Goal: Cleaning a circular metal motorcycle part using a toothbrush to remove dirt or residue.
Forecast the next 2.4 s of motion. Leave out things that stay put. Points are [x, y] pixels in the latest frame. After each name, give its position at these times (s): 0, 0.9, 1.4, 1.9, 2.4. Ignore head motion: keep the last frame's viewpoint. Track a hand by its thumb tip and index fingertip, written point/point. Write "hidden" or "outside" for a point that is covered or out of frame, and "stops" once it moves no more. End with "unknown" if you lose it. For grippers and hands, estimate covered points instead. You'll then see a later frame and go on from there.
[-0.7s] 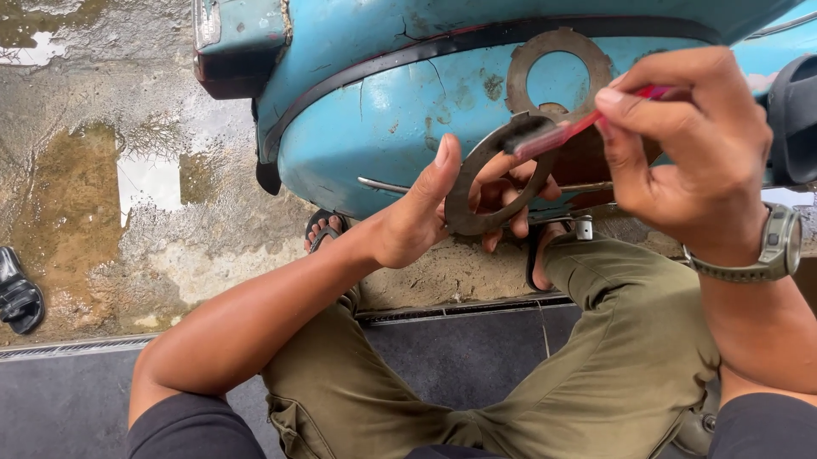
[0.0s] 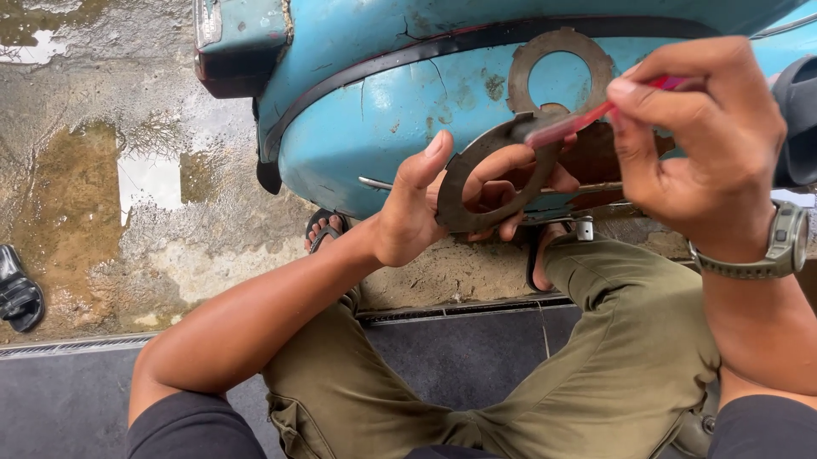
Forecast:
red toothbrush: [597, 111] [582, 121] [595, 113] [581, 122] [584, 120]
left hand: [448, 135]/[569, 145] [455, 132]/[555, 142] [448, 138]/[566, 153] [452, 134]/[549, 148] [456, 133]/[556, 137]
right hand: [622, 99]/[619, 93] [607, 107]/[607, 105] [616, 100]/[617, 96] [603, 108]/[603, 106] [606, 109]/[603, 103]

